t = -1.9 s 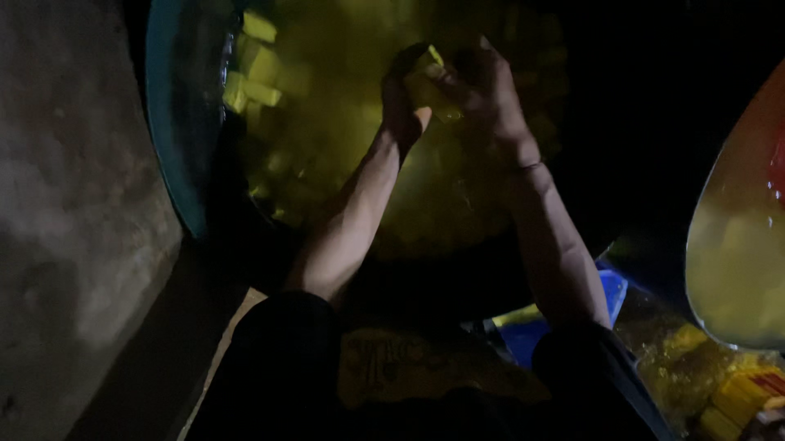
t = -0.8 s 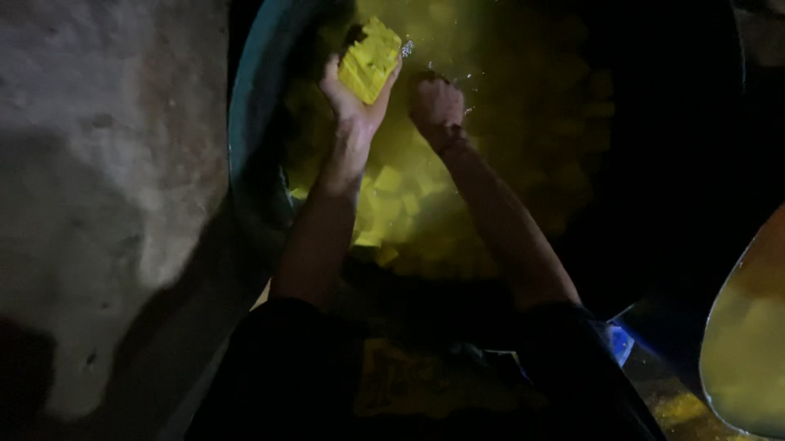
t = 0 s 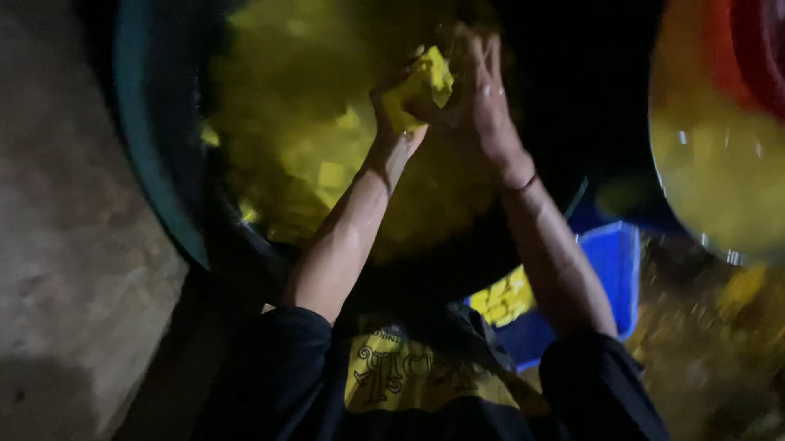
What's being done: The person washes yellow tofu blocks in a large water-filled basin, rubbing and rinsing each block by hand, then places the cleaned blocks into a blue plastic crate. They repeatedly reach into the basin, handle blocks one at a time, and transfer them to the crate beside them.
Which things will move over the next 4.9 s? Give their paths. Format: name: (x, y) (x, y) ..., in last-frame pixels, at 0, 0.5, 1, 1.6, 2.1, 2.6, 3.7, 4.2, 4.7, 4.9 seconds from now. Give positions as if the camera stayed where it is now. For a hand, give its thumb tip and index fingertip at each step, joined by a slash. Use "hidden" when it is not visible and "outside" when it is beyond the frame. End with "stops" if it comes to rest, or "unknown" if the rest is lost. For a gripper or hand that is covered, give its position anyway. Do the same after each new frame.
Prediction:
stack of yellow tofu blocks: (420, 89) (599, 309) (492, 284) hidden hidden hidden hidden hidden hidden hidden
stack of yellow tofu blocks: hidden hidden hidden hidden hidden (380, 123) (356, 98) (343, 91) (347, 86) (355, 92)
left hand: (407, 51)/(430, 46) (617, 263)/(623, 219) (498, 220)/(514, 169) (435, 138)/(418, 136) (348, 227)/(352, 215) (379, 127)/(375, 113) (326, 62)/(346, 61) (319, 68)/(334, 64) (320, 71)/(334, 57) (333, 67)/(348, 56)
right hand: (406, 110)/(463, 56) (620, 319)/(615, 292) (497, 266)/(507, 279) (505, 254)/(506, 252) (475, 205)/(477, 200) (416, 136)/(420, 127) (392, 95)/(394, 78) (389, 61)/(392, 39) (376, 76)/(378, 53) (370, 93)/(374, 68)

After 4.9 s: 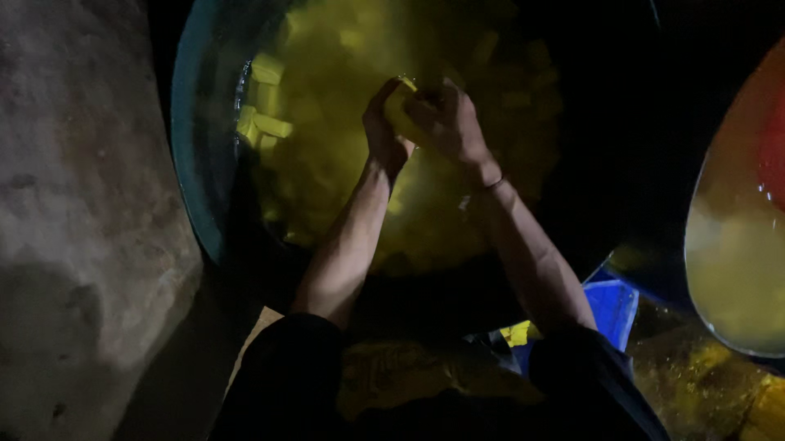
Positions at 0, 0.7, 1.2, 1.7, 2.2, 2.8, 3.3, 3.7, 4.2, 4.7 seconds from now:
stack of yellow tofu blocks: (404, 108) (385, 94) (392, 89) (485, 126) (607, 351) hidden hidden hidden hidden hidden
left hand: (387, 78)/(405, 70) (359, 83)/(381, 66) (369, 72)/(387, 58) (469, 88)/(490, 76) (654, 329)/(662, 283) (523, 266)/(553, 218) (429, 171)/(431, 153) (357, 240)/(361, 227) (376, 206)/(382, 185) (427, 119)/(427, 84)
right hand: (419, 113)/(429, 88) (459, 76)/(473, 43) (456, 84)/(460, 54) (482, 150)/(508, 105) (615, 363)/(627, 314) (524, 257)/(530, 267) (576, 276)/(576, 270) (420, 248)/(429, 225) (420, 189)/(428, 170) (402, 96)/(412, 78)

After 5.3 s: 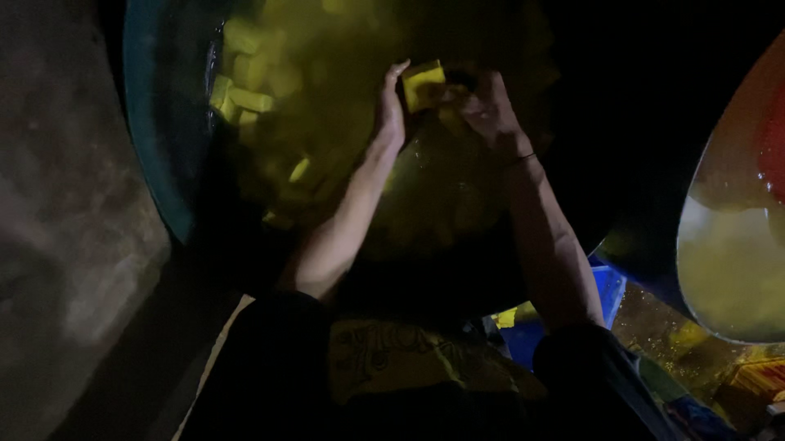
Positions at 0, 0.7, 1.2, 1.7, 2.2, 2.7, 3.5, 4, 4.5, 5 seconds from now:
stack of yellow tofu blocks: (423, 87) (372, 53) (346, 65) (382, 77) (477, 135) (556, 324) hidden hidden hidden hidden
left hand: (410, 55)/(420, 49) (330, 12)/outside (303, 41)/(331, 22) (355, 47)/(372, 34) (481, 81)/(494, 70) (594, 310)/(603, 263) (516, 257)/(536, 190) (364, 182)/(376, 159) (380, 194)/(390, 163) (411, 154)/(410, 120)
right hand: (445, 91)/(439, 79) (434, 132)/(439, 115) (380, 139)/(392, 115) (438, 120)/(421, 104) (464, 155)/(531, 91) (573, 339)/(567, 311) (486, 261)/(483, 277) (575, 297)/(592, 281) (427, 182)/(437, 167) (431, 135)/(441, 114)

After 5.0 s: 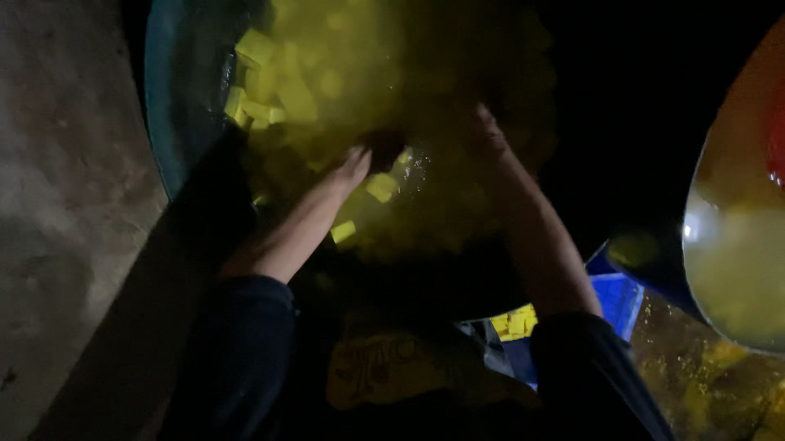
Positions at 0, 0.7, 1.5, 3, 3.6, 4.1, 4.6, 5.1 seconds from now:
stack of yellow tofu blocks: hidden (418, 100) (363, 60) (433, 107) (619, 345) hidden hidden hidden
left hand: (404, 150)/(403, 115) (405, 60)/(417, 52) (328, 39)/(347, 19) (430, 67)/(446, 55) (631, 320)/(656, 278) (507, 251)/(540, 207) (483, 194)/(482, 170) (337, 229)/(344, 222)
right hand: (422, 128)/(434, 106) (498, 134)/(452, 83) (427, 128)/(443, 93) (445, 129)/(441, 99) (611, 357)/(644, 311) (532, 255)/(537, 262) (526, 255)/(536, 258) (400, 257)/(405, 233)

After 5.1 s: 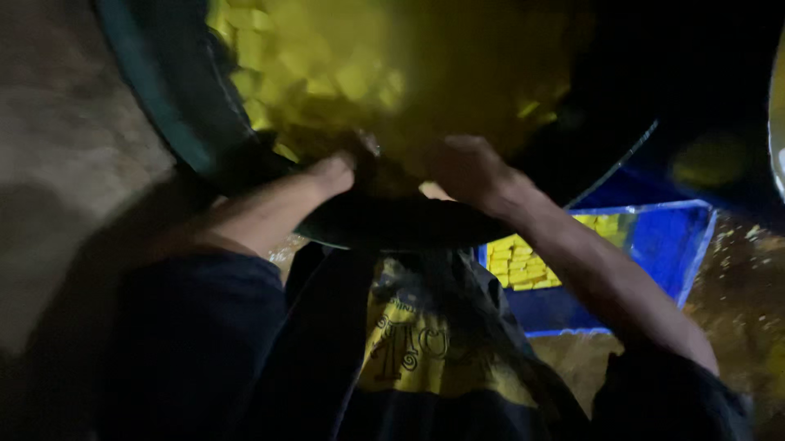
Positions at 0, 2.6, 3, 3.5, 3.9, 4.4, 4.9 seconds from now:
stack of yellow tofu blocks: hidden outside outside (478, 19) (691, 298) hidden hidden
left hand: (363, 173)/(370, 166) outside outside outside (709, 254)/(752, 193) (512, 178)/(532, 105) (487, 125)/(476, 45)
right hand: (422, 188)/(428, 163) (344, 114)/(350, 89) (389, 28)/(385, 4) (493, 50)/outside (705, 293)/(694, 259) (577, 249)/(573, 250) (579, 234)/(577, 229)

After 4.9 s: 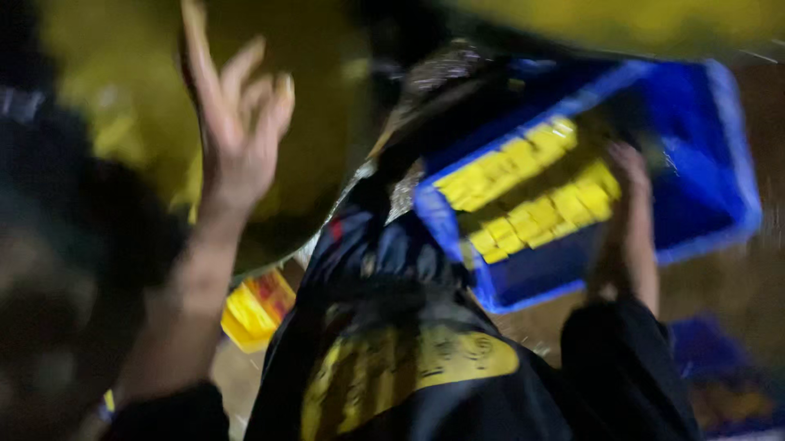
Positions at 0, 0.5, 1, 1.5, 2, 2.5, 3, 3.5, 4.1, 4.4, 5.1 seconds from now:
stack of yellow tofu blocks: hidden hidden (280, 95) (242, 65) (249, 38) (230, 46) (242, 38) (253, 54) outside (389, 22) hidden
left hand: (287, 97)/(201, 32) (282, 174)/(282, 153) (272, 96)/(266, 73) (248, 67)/(244, 47) (197, 19)/(224, 2) (190, 36)/outside (227, 34)/(236, 25) (218, 43)/(233, 24) outside outside (438, 130)/(391, 31)
right hand: (610, 137)/(609, 132) (377, 157)/(376, 115) (279, 119)/(282, 102) outside (117, 20)/(81, 27) (155, 32)/outside (105, 45)/(85, 15) (88, 20)/(105, 6) (216, 14)/outside (375, 70)/outside (631, 80)/(648, 81)

